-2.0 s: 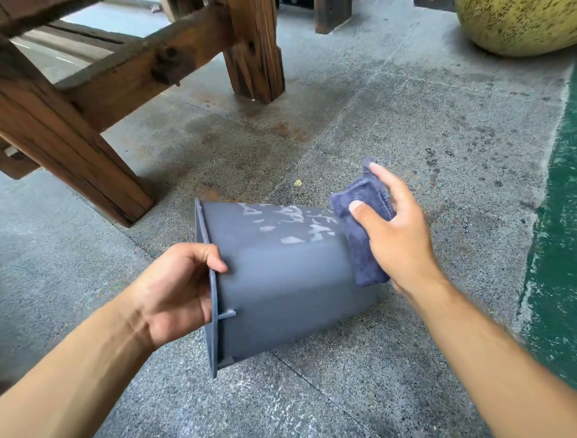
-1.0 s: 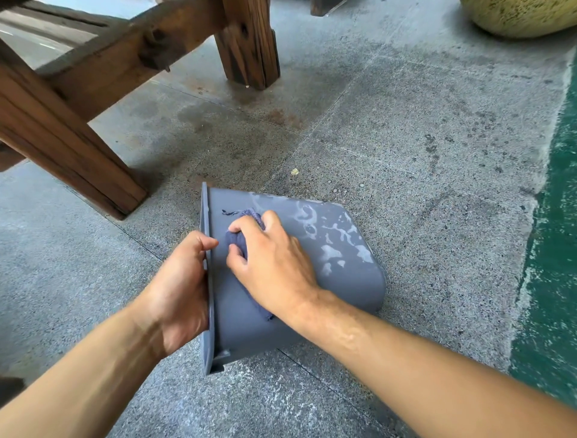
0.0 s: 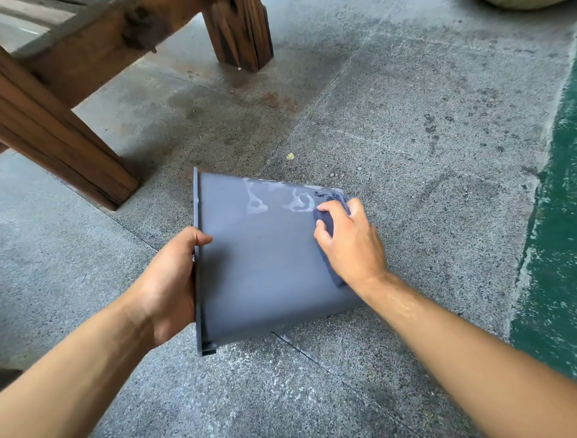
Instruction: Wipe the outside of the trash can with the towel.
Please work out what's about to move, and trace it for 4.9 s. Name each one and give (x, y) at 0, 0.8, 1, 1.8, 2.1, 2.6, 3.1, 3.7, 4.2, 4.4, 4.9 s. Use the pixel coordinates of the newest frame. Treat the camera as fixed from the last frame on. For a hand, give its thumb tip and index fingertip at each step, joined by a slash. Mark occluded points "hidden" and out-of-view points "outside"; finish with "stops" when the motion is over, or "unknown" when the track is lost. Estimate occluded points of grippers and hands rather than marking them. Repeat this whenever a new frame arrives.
gray plastic trash can: (275, 257) (283, 255) (283, 273) (295, 279) (293, 285) (293, 289) (286, 292) (287, 290) (294, 300) (307, 304) (302, 300)
dark purple towel: (332, 230) (383, 236) (392, 228) (243, 209) (276, 206) (360, 202) (390, 225) (411, 269) (342, 201) (248, 215) (253, 245)
left hand: (210, 242)/(241, 248) (202, 210)/(214, 231) (213, 198)/(246, 216) (226, 196)/(260, 197) (226, 212)/(235, 205) (222, 218)/(231, 208) (213, 222)/(225, 213) (214, 219)/(223, 214) (205, 195)/(247, 213) (206, 196)/(254, 207) (198, 200)/(250, 225)
right hand: (321, 222)/(323, 210) (377, 226)/(373, 212) (382, 220)/(378, 203) (235, 206)/(249, 155) (270, 201)/(285, 159) (351, 192)/(371, 162) (383, 220)/(400, 193) (407, 259)/(428, 232) (343, 211)/(341, 179) (253, 227)/(250, 205) (247, 239)/(251, 221)

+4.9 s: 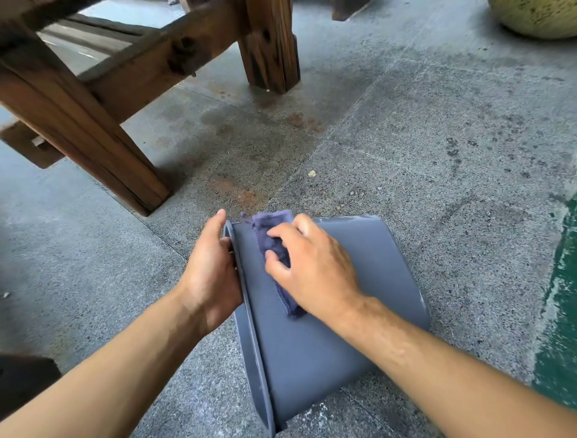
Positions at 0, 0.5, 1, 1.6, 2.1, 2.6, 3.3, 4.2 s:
gray plastic trash can: (320, 312) (323, 331) (321, 332) (307, 308) (308, 273) (304, 266) (290, 273) (284, 269)
dark purple towel: (277, 256) (360, 257) (404, 277) (437, 254) (283, 221) (262, 222) (328, 222) (396, 231)
left hand: (230, 212)/(275, 237) (233, 227)/(263, 247) (236, 247)/(247, 246) (234, 235)/(265, 234) (262, 242)/(292, 222) (253, 234)/(287, 213) (223, 212)/(251, 219) (200, 227)/(216, 231)
right hand: (272, 250)/(276, 233) (350, 235)/(350, 223) (399, 254)/(406, 244) (440, 236)/(452, 240) (281, 172)/(280, 183) (268, 202)/(267, 194) (327, 199)/(328, 199) (399, 205)/(396, 207)

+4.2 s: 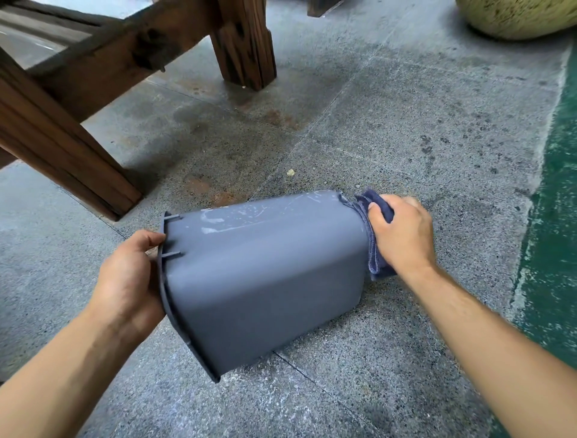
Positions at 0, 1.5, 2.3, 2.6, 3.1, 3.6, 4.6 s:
gray plastic trash can: (261, 275) (296, 277) (296, 275) (298, 270) (294, 272) (290, 276) (262, 252)
dark purple towel: (374, 230) (259, 197) (376, 203) (378, 193) (265, 222) (308, 249) (305, 205)
left hand: (168, 234)/(187, 239) (211, 217)/(211, 221) (214, 207)/(213, 212) (211, 196)/(227, 212) (206, 213)/(226, 209) (183, 205)/(190, 235) (229, 233)/(227, 239)
right hand: (376, 205)/(373, 206) (263, 188)/(272, 181) (380, 198)/(386, 201) (369, 186)/(371, 172) (258, 215)/(246, 210) (310, 256)/(295, 254) (298, 176)/(293, 161)

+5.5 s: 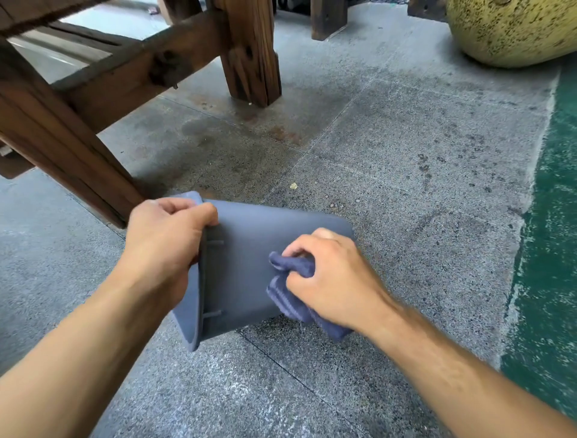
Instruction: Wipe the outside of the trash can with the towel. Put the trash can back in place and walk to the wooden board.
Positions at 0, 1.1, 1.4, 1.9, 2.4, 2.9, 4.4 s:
gray plastic trash can: (257, 266) (308, 229) (251, 233) (205, 214) stops
dark purple towel: (300, 291) (410, 290) (339, 301) (322, 324) hidden hidden hidden
left hand: (223, 219)/(213, 211) (219, 208)/(218, 210) (164, 207)/(179, 206) (147, 290)/(168, 315) unknown
right hand: (291, 270)/(283, 258) (370, 237)/(381, 245) (312, 260)/(318, 263) (282, 281)/(284, 297) outside/(76, 401) unknown

